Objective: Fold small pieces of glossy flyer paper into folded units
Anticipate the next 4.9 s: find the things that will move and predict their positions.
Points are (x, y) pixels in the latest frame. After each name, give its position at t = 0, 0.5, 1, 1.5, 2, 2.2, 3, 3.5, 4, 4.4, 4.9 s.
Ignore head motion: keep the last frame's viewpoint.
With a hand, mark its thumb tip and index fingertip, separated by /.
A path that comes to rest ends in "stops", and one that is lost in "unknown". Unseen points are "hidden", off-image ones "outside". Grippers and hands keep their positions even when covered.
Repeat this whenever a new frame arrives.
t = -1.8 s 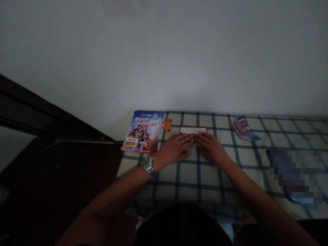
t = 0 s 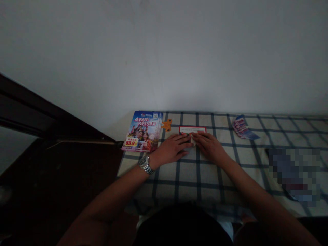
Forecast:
left hand: (188, 153)/(194, 145) (188, 154)/(195, 146) (187, 155)/(193, 145) (188, 153)/(194, 145) (187, 153)/(193, 144) (186, 151)/(193, 144) (182, 147)/(191, 142) (177, 140)/(185, 135) (175, 140)/(183, 134) (175, 140)/(182, 133) (179, 140)/(182, 132)

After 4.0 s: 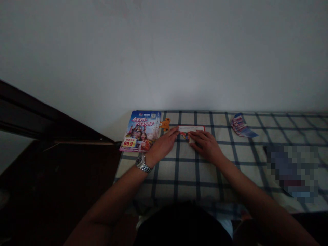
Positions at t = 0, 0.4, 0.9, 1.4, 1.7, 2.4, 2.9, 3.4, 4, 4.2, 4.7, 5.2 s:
folded glossy flyer paper: (191, 133) (190, 134) (190, 133) (191, 134) (191, 134) (190, 132) (187, 138) stops
left hand: (173, 139)/(181, 133) (173, 139)/(181, 132) (177, 139)/(180, 131) (187, 152)/(192, 143) (188, 152)/(192, 143) (182, 143)/(183, 135) (183, 143)/(184, 133) (186, 149)/(185, 136) (184, 147)/(187, 138) (184, 145)/(187, 139) (183, 145)/(184, 141) (183, 140)/(184, 136)
right hand: (192, 144)/(188, 135) (192, 144)/(189, 135) (192, 144)/(189, 135) (193, 144)/(190, 135) (194, 144)/(190, 133) (192, 149)/(187, 142) (193, 146)/(188, 136) (193, 147)/(187, 139) (191, 148)/(187, 139) (192, 147)/(187, 140) (193, 145)/(188, 141) (190, 140)/(189, 138)

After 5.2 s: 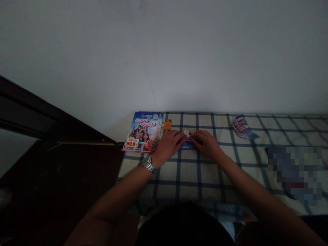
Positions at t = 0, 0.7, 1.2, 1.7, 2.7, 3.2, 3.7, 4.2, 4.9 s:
left hand: (185, 141)/(185, 137) (185, 144)/(188, 140) (184, 146)/(190, 140) (188, 149)/(191, 141) stops
right hand: (192, 141)/(190, 139) (191, 139)/(189, 137) (192, 141)/(189, 138) (194, 147)/(189, 140) (196, 148)/(191, 141) (196, 148)/(190, 142) (197, 148)/(191, 142) (196, 148)/(191, 142) (198, 147)/(193, 141)

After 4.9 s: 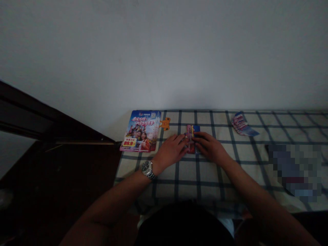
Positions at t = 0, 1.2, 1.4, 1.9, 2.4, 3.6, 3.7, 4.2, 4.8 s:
right hand: (197, 145)/(191, 140) (197, 144)/(192, 141) (197, 145)/(192, 141) (198, 142)/(193, 140) (195, 138)/(194, 137) (195, 123)/(194, 124) (196, 126)/(195, 126) (196, 138)/(195, 138) (195, 141)/(194, 139)

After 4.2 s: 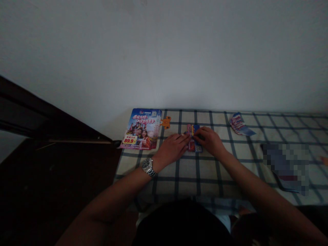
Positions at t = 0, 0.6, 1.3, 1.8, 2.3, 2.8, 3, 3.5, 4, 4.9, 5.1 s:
left hand: (187, 147)/(192, 139) (187, 147)/(192, 139) (187, 147)/(192, 138) (186, 147)/(192, 139) (188, 147)/(192, 138) (187, 145)/(189, 136) (186, 144)/(189, 136) (187, 147)/(190, 136) (186, 146)/(188, 138) (182, 141)/(185, 138) (183, 139)/(184, 137)
right hand: (195, 137)/(195, 137) (195, 140)/(193, 138) (195, 150)/(193, 140) (195, 150)/(192, 142) (196, 150)/(192, 141) (196, 151)/(191, 142) (195, 152)/(190, 143) (194, 148)/(190, 140) (195, 148)/(190, 139) (201, 141)/(198, 137) (204, 140)/(202, 138)

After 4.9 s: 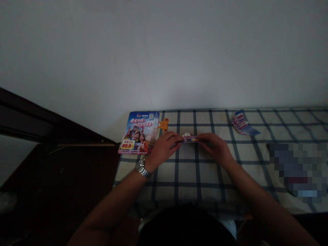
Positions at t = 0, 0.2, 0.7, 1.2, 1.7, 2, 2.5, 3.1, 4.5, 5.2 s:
folded glossy flyer paper: (188, 138) (190, 141) (189, 141) (187, 140) (186, 140) (187, 140) (187, 140) (185, 132) (187, 136) (188, 140)
left hand: (181, 143)/(183, 140) (181, 142)/(182, 140) (181, 141)/(181, 137) (179, 140)/(180, 134) (179, 140)/(179, 131) (183, 146)/(187, 141) (188, 156)/(193, 147) (184, 148)/(188, 138) (185, 148)/(188, 139) (186, 151)/(190, 143)
right hand: (201, 143)/(198, 139) (203, 142)/(201, 140) (200, 141)/(200, 135) (198, 144)/(196, 135) (197, 144)/(195, 139) (197, 144)/(195, 139) (197, 143)/(195, 137) (199, 143)/(197, 138) (196, 148)/(192, 140) (195, 149)/(191, 144)

